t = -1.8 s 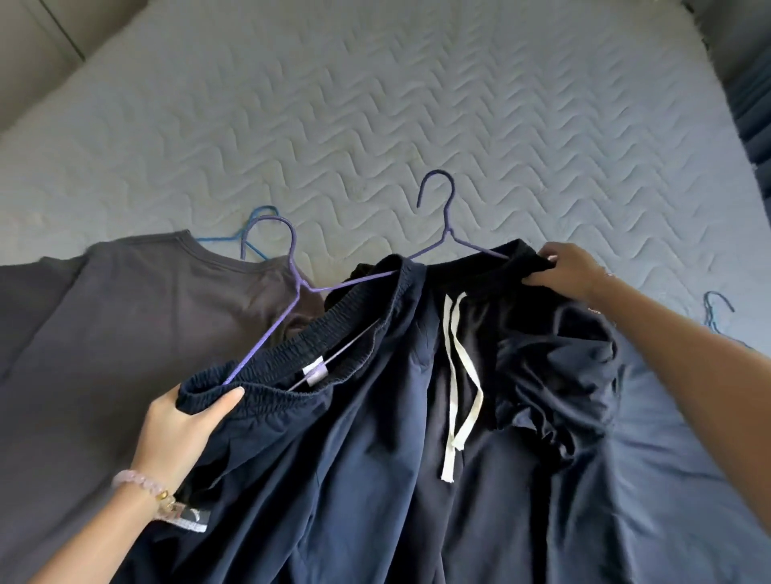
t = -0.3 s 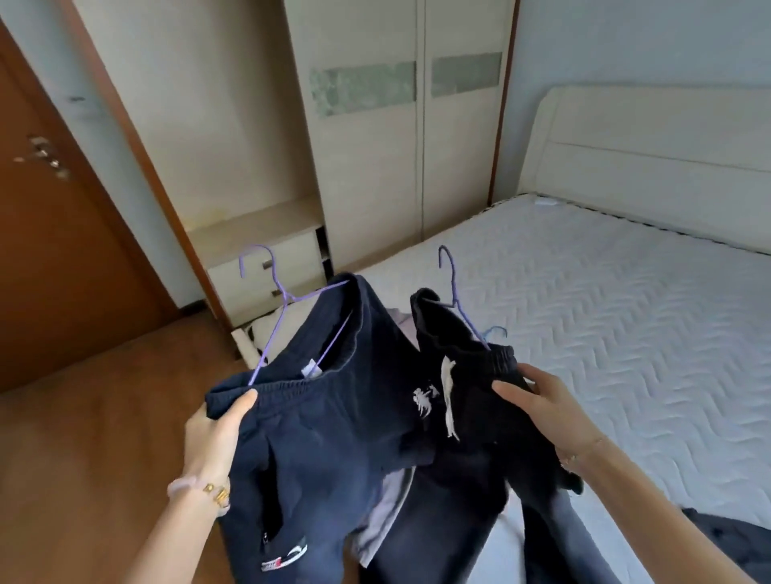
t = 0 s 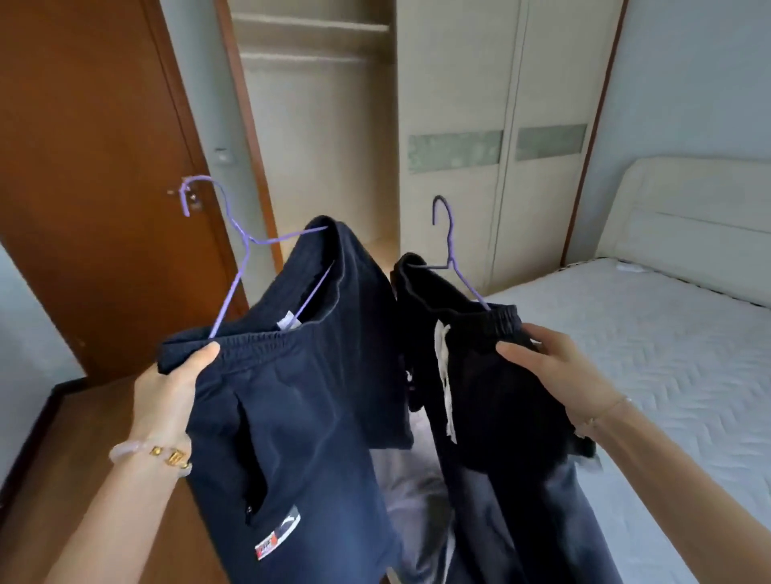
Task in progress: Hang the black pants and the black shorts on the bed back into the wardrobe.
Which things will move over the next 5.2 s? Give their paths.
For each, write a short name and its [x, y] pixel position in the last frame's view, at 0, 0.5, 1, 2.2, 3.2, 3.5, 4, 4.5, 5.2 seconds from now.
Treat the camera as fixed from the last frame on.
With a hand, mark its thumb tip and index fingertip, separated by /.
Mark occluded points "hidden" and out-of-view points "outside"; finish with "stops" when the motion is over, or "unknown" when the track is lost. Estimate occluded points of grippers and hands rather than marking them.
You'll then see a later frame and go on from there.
dark navy shorts on purple hanger: [301, 421] outside [9, 374] [242, 202] [299, 130] [286, 118] [277, 121] stops
black drawstring pants on purple hanger: [506, 434] [164, 387] [164, 343] [281, 210] [330, 130] [318, 123] [307, 121] stops
left hand: [214, 335]/[198, 346] outside outside [240, 191]/[242, 193] [294, 111]/[295, 113] [279, 88]/[281, 91] [273, 100]/[274, 103] [269, 83]/[262, 90] [273, 93]/[273, 96]
right hand: [494, 344]/[484, 334] [189, 293]/[182, 286] [184, 293]/[179, 291] [292, 191]/[293, 187] [333, 113]/[330, 113] [319, 92]/[315, 93] [307, 84]/[306, 86] [305, 94]/[305, 96] [304, 92]/[303, 96]

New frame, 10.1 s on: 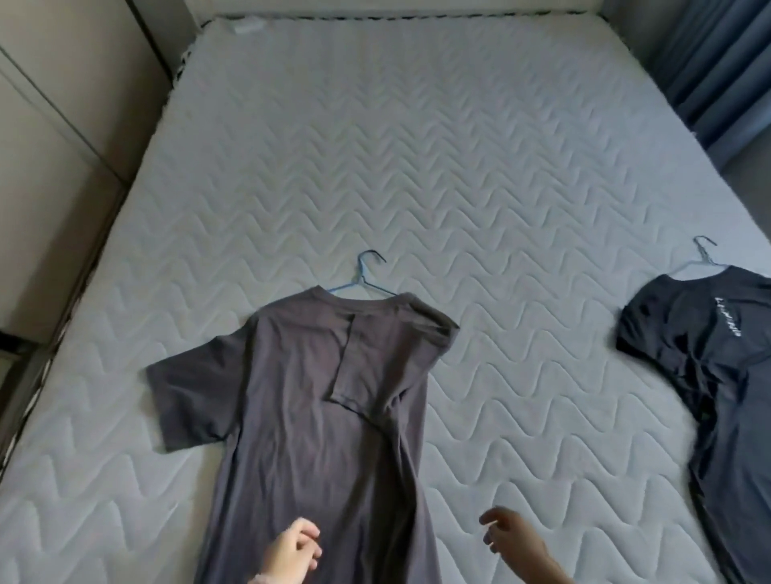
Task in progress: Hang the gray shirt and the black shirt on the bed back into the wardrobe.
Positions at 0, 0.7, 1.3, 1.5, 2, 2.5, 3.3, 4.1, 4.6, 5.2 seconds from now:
gray T-shirt on blue hanger: [319, 440] [323, 429] [325, 449] [335, 467] outside outside outside [741, 456] [668, 438] [671, 436]
black Li-Ning T-shirt on blue hanger: [723, 385] [723, 385] [723, 385] [723, 385] [723, 385] [723, 385] [723, 385] [723, 385] [723, 385] [763, 346]

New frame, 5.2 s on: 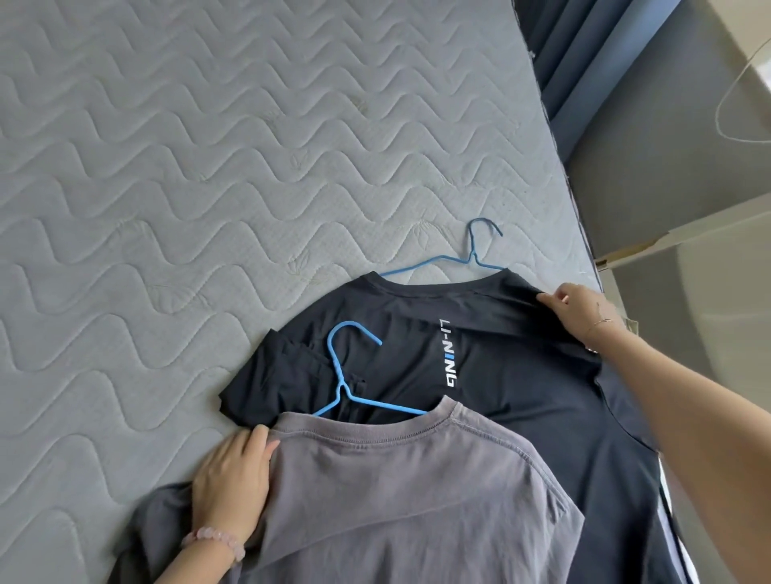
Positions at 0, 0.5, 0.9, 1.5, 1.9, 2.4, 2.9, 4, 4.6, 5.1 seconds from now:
gray T-shirt on blue hanger: [398, 512] outside hidden hidden hidden hidden hidden hidden hidden hidden
black Li-Ning T-shirt on blue hanger: [518, 391] [522, 388] [455, 496] hidden hidden hidden hidden hidden hidden hidden
left hand: [278, 424]/[259, 454] outside unknown
right hand: [542, 293]/[559, 314] [699, 362]/[667, 370] unknown

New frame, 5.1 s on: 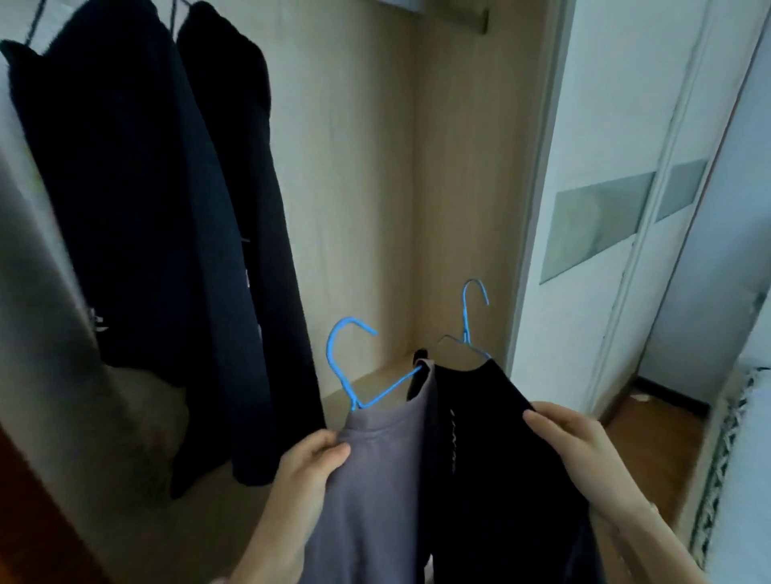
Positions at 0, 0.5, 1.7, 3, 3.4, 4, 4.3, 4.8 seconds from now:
gray T-shirt on blue hanger: [373, 500] [381, 235] [286, 117] [331, 163] [335, 172] [317, 146] [339, 141] [389, 155]
black Li-Ning T-shirt on blue hanger: [500, 482] [437, 247] [392, 110] [392, 162] [383, 177] [396, 138] [409, 143] [444, 160]
left hand: [349, 455]/[352, 467] [381, 252]/[375, 219] [296, 7]/outside [304, 114]/[310, 86] [360, 206]/[330, 168] [315, 63]/[315, 57] [336, 78]/[351, 67] [380, 77]/[379, 66]
right hand: [522, 417]/[509, 430] [451, 220]/[443, 227] [376, 42]/[373, 44] [385, 77]/[375, 83] [392, 179]/[383, 166] [381, 47]/[374, 41] [424, 62]/[411, 57] [457, 74]/[448, 74]

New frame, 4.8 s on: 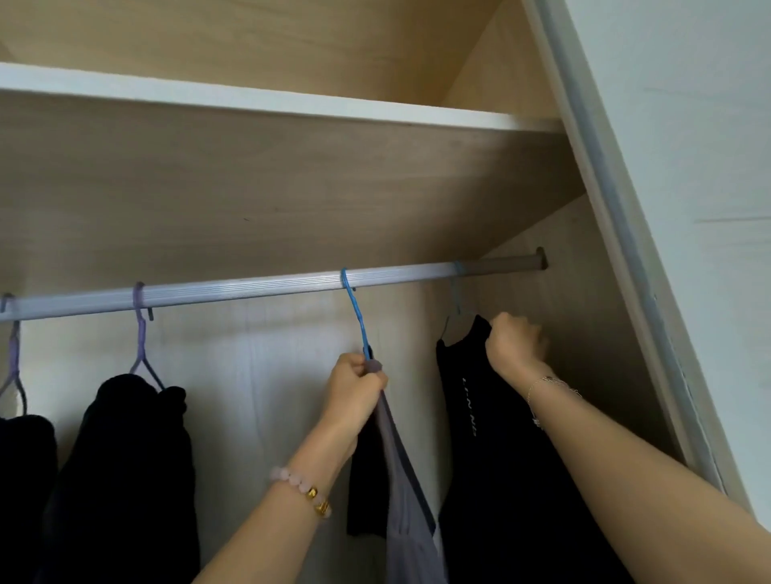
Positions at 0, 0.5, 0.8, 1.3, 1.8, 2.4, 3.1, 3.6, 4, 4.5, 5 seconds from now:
black drawstring pants on purple hanger: [127, 488] [127, 488] [127, 488] [127, 488] [128, 570] [227, 536] [178, 548] [196, 545] outside outside outside
gray T-shirt on blue hanger: [404, 494] [402, 502] [395, 505] [387, 500] [400, 500] [401, 490] [381, 489] [419, 487] [425, 563] outside outside
black Li-Ning T-shirt on blue hanger: [512, 482] [522, 474] [506, 471] [522, 511] stops
left hand: [382, 377]/[379, 364] [366, 387]/[378, 375] [363, 373]/[375, 374] [182, 344]/[169, 309] [169, 434]/[204, 391] [213, 428]/[245, 374] [196, 425]/[222, 389] [207, 424]/[228, 382] [197, 483]/[210, 425] outside outside
right hand: [509, 335]/[499, 333] [502, 337]/[492, 334] [492, 341]/[489, 332] [358, 367]/[369, 338] [373, 373]/[369, 361] [374, 377]/[367, 357] [377, 378]/[368, 354] [389, 368]/[390, 352] [406, 416]/[379, 386] outside outside

